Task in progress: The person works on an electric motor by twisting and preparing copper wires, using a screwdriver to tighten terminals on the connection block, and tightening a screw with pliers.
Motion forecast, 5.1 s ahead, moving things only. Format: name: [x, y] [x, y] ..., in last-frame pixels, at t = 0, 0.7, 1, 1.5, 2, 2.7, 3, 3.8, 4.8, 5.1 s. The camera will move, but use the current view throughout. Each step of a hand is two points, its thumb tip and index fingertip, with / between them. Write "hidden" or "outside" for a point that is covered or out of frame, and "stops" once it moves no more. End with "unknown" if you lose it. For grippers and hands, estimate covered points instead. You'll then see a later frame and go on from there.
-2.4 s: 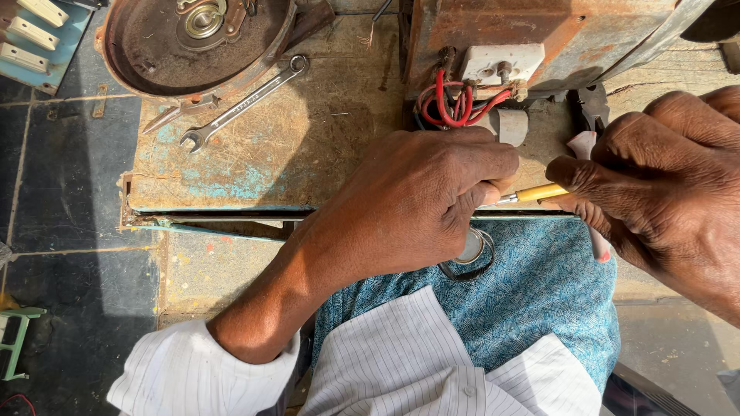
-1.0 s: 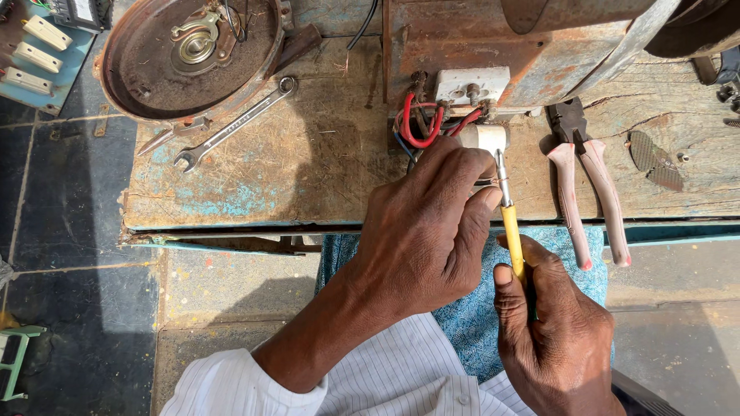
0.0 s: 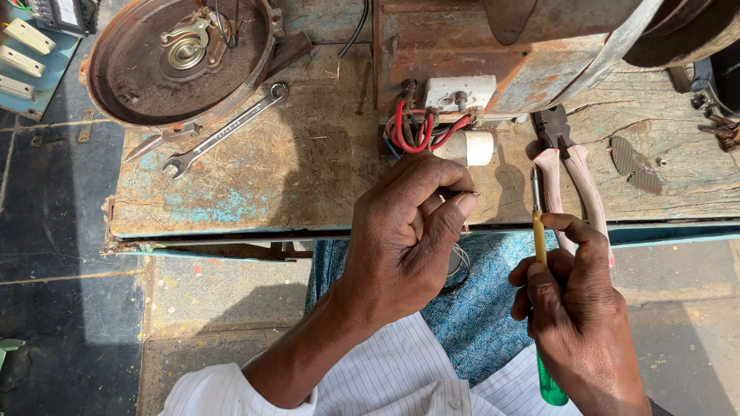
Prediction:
screwdriver with green handle and yellow shaft: [541, 261] [519, 184] stops
black wire with looped copper end: [456, 192] [441, 196] [450, 173] stops
red wire with twisted copper strands: hidden hidden [451, 196] [457, 198] [476, 231] [474, 221] [477, 214] [477, 209] [485, 205] [484, 206]
left hand: [468, 200]/[469, 193] [461, 203]/[457, 186] [431, 220]/[427, 182] [435, 225]/[457, 198] [449, 231]/[469, 209] [447, 226]/[469, 199] [450, 231]/[471, 201] [454, 222]/[478, 193] [448, 226]/[483, 183] [445, 225]/[483, 188]
right hand: [539, 269]/[549, 224] [495, 191]/[510, 151] [516, 193]/[529, 170] [475, 222]/[466, 216] [498, 266]/[494, 257] [460, 242]/[480, 208] [483, 234]/[490, 217] [484, 224]/[480, 211] [473, 221]/[488, 202] [487, 221]/[489, 216]

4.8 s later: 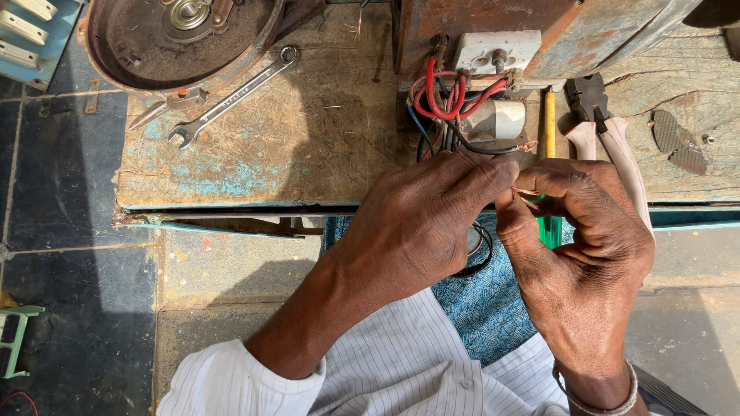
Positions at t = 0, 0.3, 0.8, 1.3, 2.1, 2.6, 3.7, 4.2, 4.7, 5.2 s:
red wire with twisted copper strands: [513, 188] [512, 189] [506, 185] [515, 192] [509, 191] [516, 209] [507, 189] stops
left hand: [468, 210]/[510, 163] [464, 209]/[509, 169] [464, 198]/[505, 157] [472, 205]/[513, 166] [466, 210]/[506, 167] [486, 212]/[517, 190] [490, 196]/[508, 165] [489, 199]/[504, 174] [489, 196]/[506, 159] [485, 197]/[502, 167]
right hand: [497, 205]/[515, 184] [511, 205]/[514, 200] [488, 201]/[503, 175] [499, 202]/[507, 185] [487, 199]/[519, 175] [529, 222]/[527, 221] [504, 198]/[527, 192] [503, 201]/[526, 194] [514, 199]/[528, 192] [506, 200]/[525, 199]

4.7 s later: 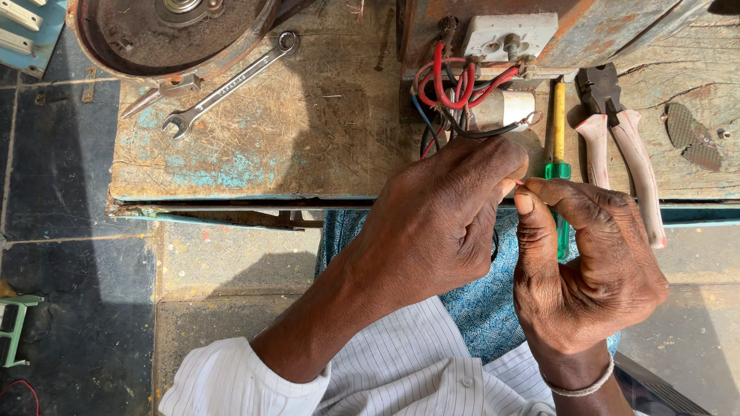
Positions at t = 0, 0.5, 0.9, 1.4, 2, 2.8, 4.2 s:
left hand: [498, 192]/[517, 153] [493, 193]/[513, 162] [496, 197]/[518, 170] [508, 186]/[518, 162] [503, 189]/[514, 168] [502, 185]/[508, 169] [499, 182]/[513, 162]
right hand: [523, 195]/[539, 189] [515, 196]/[535, 196] [556, 191]/[521, 190] [498, 199]/[538, 190] [504, 220]/[583, 179] [501, 226]/[577, 198] [567, 209]/[540, 212]

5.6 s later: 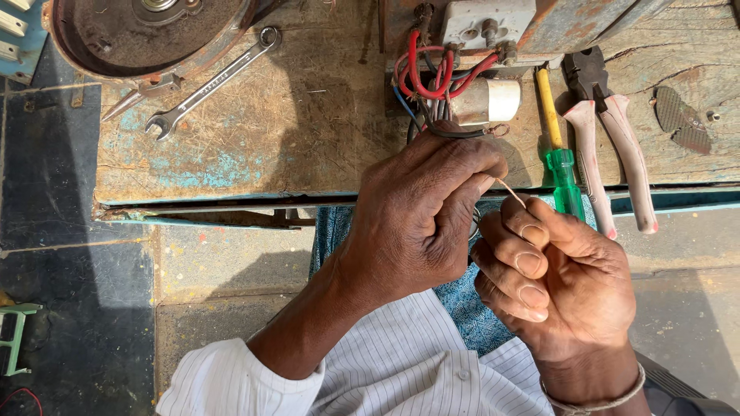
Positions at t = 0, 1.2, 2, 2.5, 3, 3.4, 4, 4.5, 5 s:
left hand: [482, 170]/[493, 157] [487, 170]/[493, 161] [483, 171]/[493, 158] [483, 174]/[494, 161] [480, 173]/[491, 160] [484, 172]/[491, 164] [483, 177]/[490, 169] [480, 174]/[493, 163] [482, 174]/[485, 171]
right hand: [565, 200]/[529, 228] [497, 218]/[548, 199] [487, 213]/[528, 199] [585, 174]/[522, 220] [516, 201]/[519, 206] [580, 200]/[534, 202] [571, 177]/[530, 235] [543, 199]/[590, 160] [565, 206]/[593, 169]

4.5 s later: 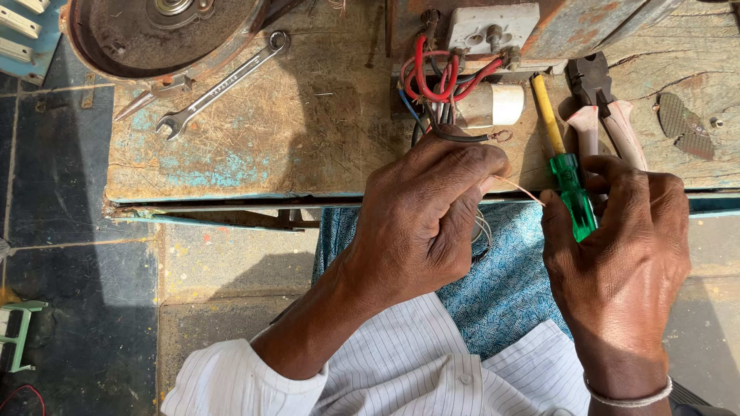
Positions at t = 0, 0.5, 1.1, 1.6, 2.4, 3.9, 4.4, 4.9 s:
screwdriver with green handle and yellow shaft: [562, 157] [566, 167] [510, 262] [497, 259] [517, 201] [511, 183] [511, 215] [509, 217]
left hand: [483, 176]/[496, 165] [485, 176]/[489, 173] [491, 168]/[492, 149] [495, 178]/[502, 157] [495, 187]/[507, 169] [498, 179]/[495, 159] [477, 170]/[500, 168] [491, 193]/[501, 183]
right hand: [545, 201]/[592, 163] [567, 208]/[595, 172] [530, 319]/[529, 269] [496, 304]/[489, 258] [537, 204]/[492, 219] [507, 198]/[518, 165] [531, 196]/[522, 182] [526, 198]/[519, 188]

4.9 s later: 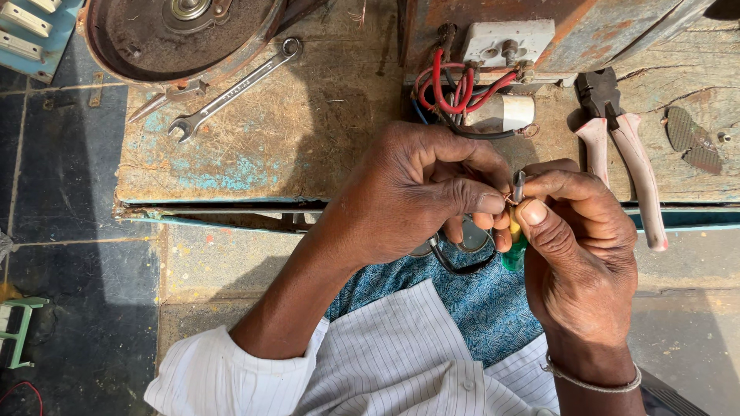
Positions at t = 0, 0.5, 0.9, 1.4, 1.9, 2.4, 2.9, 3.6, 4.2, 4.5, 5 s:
screwdriver with green handle and yellow shaft: [516, 226] [521, 205] [518, 251] [496, 295] [604, 217] [598, 145] [554, 163] [558, 217] [530, 299] [550, 302] [654, 173]
red wire with twisted copper strands: [506, 199] [488, 186] [509, 191] [506, 190] [507, 193] [508, 195] [510, 198] [509, 186] hidden hidden hidden
left hand: [497, 201]/[507, 192] [514, 204]/[522, 202] [502, 190]/[508, 183] [493, 191]/[495, 191] [484, 215]/[495, 202] [494, 214]/[511, 202] [503, 207]/[501, 199] [507, 190]/[505, 175] [493, 198]/[504, 183] [510, 206]/[515, 188] [495, 213]/[507, 199]
right hand: [532, 207]/[525, 197] [525, 205]/[524, 192] [520, 231]/[518, 202] [528, 300]/[494, 270] [542, 212]/[555, 197] [586, 142]/[566, 168] [541, 179]/[560, 148] [537, 222]/[559, 206] [558, 304]/[525, 264] [534, 304]/[534, 254] [593, 170]/[598, 170]

